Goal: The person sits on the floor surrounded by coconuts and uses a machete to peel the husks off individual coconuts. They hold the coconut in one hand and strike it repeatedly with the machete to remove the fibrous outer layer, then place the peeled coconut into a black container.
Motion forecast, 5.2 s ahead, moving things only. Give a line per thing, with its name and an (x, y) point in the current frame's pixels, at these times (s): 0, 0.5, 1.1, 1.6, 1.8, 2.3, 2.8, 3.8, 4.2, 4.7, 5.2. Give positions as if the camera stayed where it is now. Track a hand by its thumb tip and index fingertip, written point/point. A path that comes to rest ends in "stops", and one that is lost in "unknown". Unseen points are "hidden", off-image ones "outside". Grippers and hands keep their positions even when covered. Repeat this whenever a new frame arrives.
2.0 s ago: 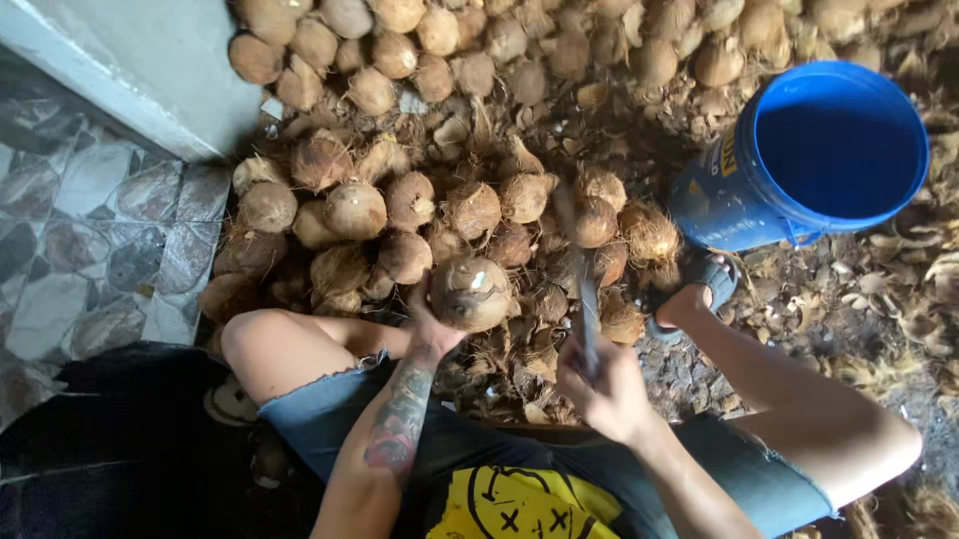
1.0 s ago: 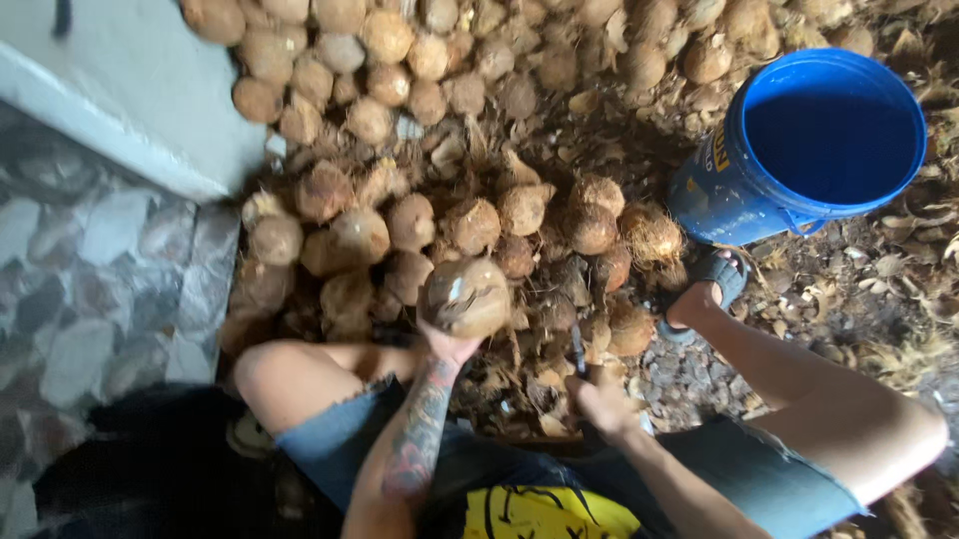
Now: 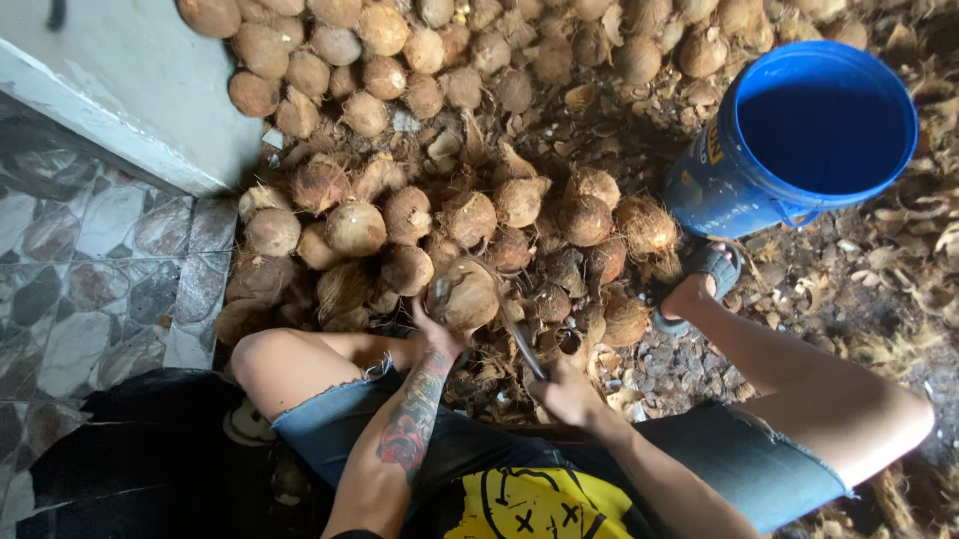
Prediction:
brown coconut: (462, 296) (479, 300) (477, 299) (469, 289) (475, 306) (472, 306) (472, 287) (476, 297) (480, 305) (473, 297) (471, 287)
machete with dark handle: (514, 329) (653, 289) (630, 300) (563, 293) (740, 394) (613, 311) (558, 296) (526, 334) (671, 308) (585, 295) (570, 307)
left hand: (423, 291)/(446, 283) (441, 285)/(468, 286) (443, 289)/(463, 285) (431, 289)/(453, 291) (441, 290)/(467, 294) (433, 284)/(460, 290) (417, 280)/(461, 273) (439, 285)/(462, 283) (445, 288)/(477, 295) (435, 275)/(458, 278) (434, 286)/(446, 289)
right hand: (543, 395)/(545, 399) (564, 377)/(572, 388) (557, 384)/(557, 392) (555, 373)/(562, 390) (565, 376)/(564, 374) (566, 377)/(564, 380) (550, 369)/(559, 385) (540, 390)/(543, 394) (581, 371)/(590, 323) (573, 374)/(578, 386) (569, 371)/(574, 385)

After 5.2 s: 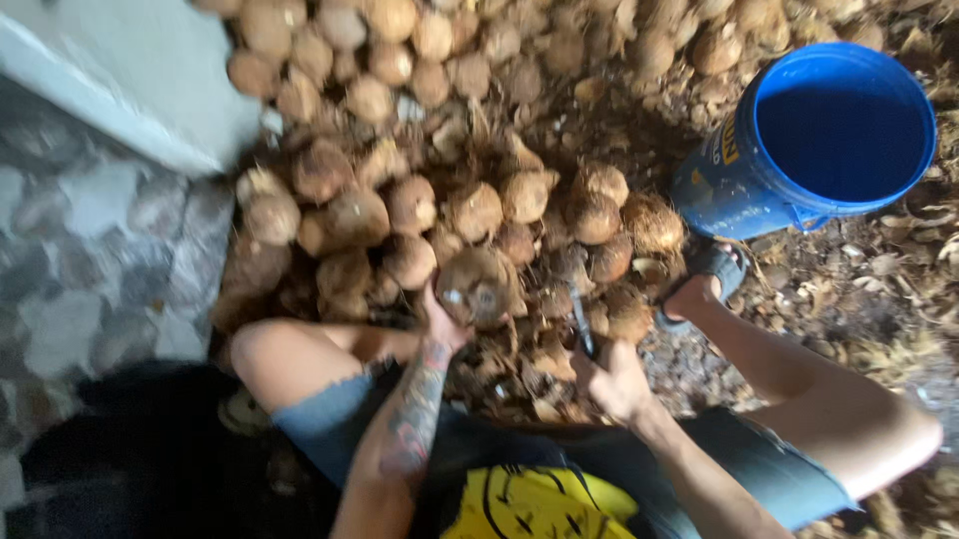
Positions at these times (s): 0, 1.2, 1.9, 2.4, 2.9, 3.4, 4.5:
brown coconut: (477, 287) (476, 309) (464, 311) (460, 290) (487, 299) (475, 302) (469, 298)
machete with dark handle: (578, 311) (602, 306) (625, 279) (557, 362) (570, 374) (696, 374) (620, 327)
left hand: (440, 286)/(451, 289) (437, 283)/(462, 292) (428, 293)/(471, 282) (417, 298)/(440, 281) (456, 288)/(472, 293) (445, 290)/(464, 293) (430, 288)/(454, 283)
right hand: (576, 376)/(581, 390) (582, 377)/(594, 369) (576, 378)/(579, 394) (545, 398)/(546, 415) (537, 386)/(541, 384) (550, 387)/(558, 379) (555, 381)/(557, 386)

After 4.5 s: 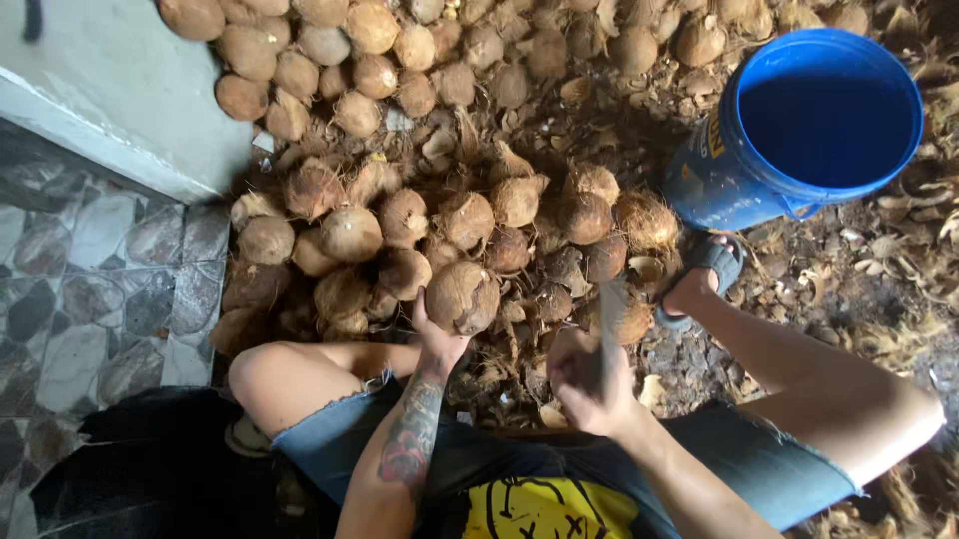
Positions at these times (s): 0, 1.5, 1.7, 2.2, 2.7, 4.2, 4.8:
brown coconut: (462, 298) (461, 301) (458, 290) (465, 300) (463, 301) (488, 324) (488, 327)
machete with dark handle: (610, 322) (535, 328) (580, 265) (544, 344) (543, 388) (660, 321) (620, 403)
left hand: (422, 290)/(447, 283) (418, 291)/(446, 283) (412, 289)/(441, 276) (421, 296)/(449, 281) (423, 290)/(438, 286) (475, 310)/(478, 311) (479, 316)/(476, 295)
right hand: (548, 379)/(550, 384) (543, 398)/(554, 412) (562, 367)/(562, 378) (542, 386)/(554, 369) (538, 400)/(532, 388) (582, 395)/(585, 393) (598, 422)/(592, 405)

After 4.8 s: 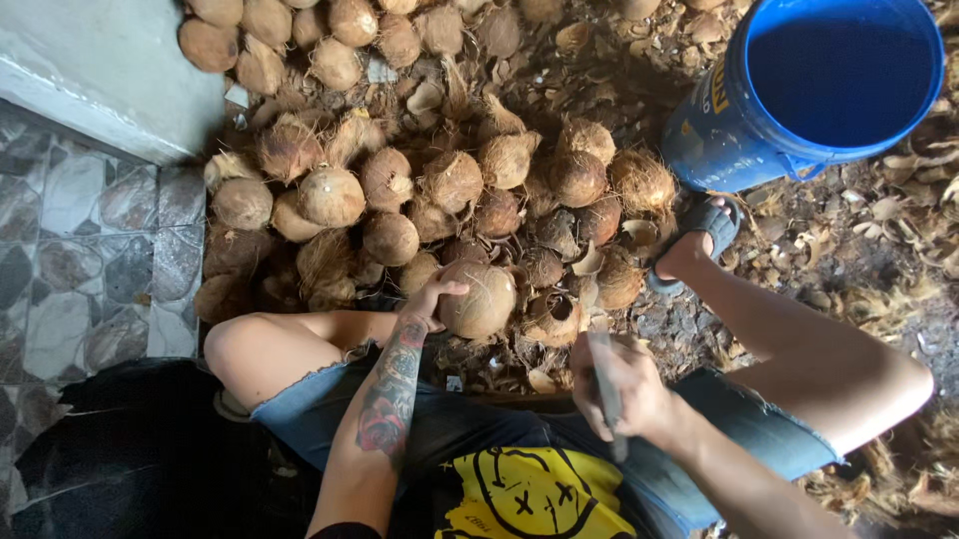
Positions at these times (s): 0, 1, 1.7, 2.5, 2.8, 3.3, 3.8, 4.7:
brown coconut: (477, 299) (469, 291) (464, 284) (460, 273) (469, 265) (468, 267) (474, 278) (431, 248)
machete with dark handle: (605, 382) (560, 308) (601, 294) (499, 317) (512, 305) (632, 434) (633, 314) (597, 258)
left hand: (467, 289)/(465, 267) (442, 266)/(465, 265) (436, 256)/(456, 261) (430, 251)/(460, 249) (428, 245)/(466, 246) (432, 244)/(464, 253) (432, 257)/(477, 252) (390, 254)/(434, 239)
right hand: (583, 401)/(578, 383) (558, 362)/(562, 386) (551, 376)/(552, 382) (499, 371)/(499, 369) (533, 372)/(531, 366) (534, 385)/(529, 366) (554, 367)/(559, 383) (548, 331)/(552, 336)

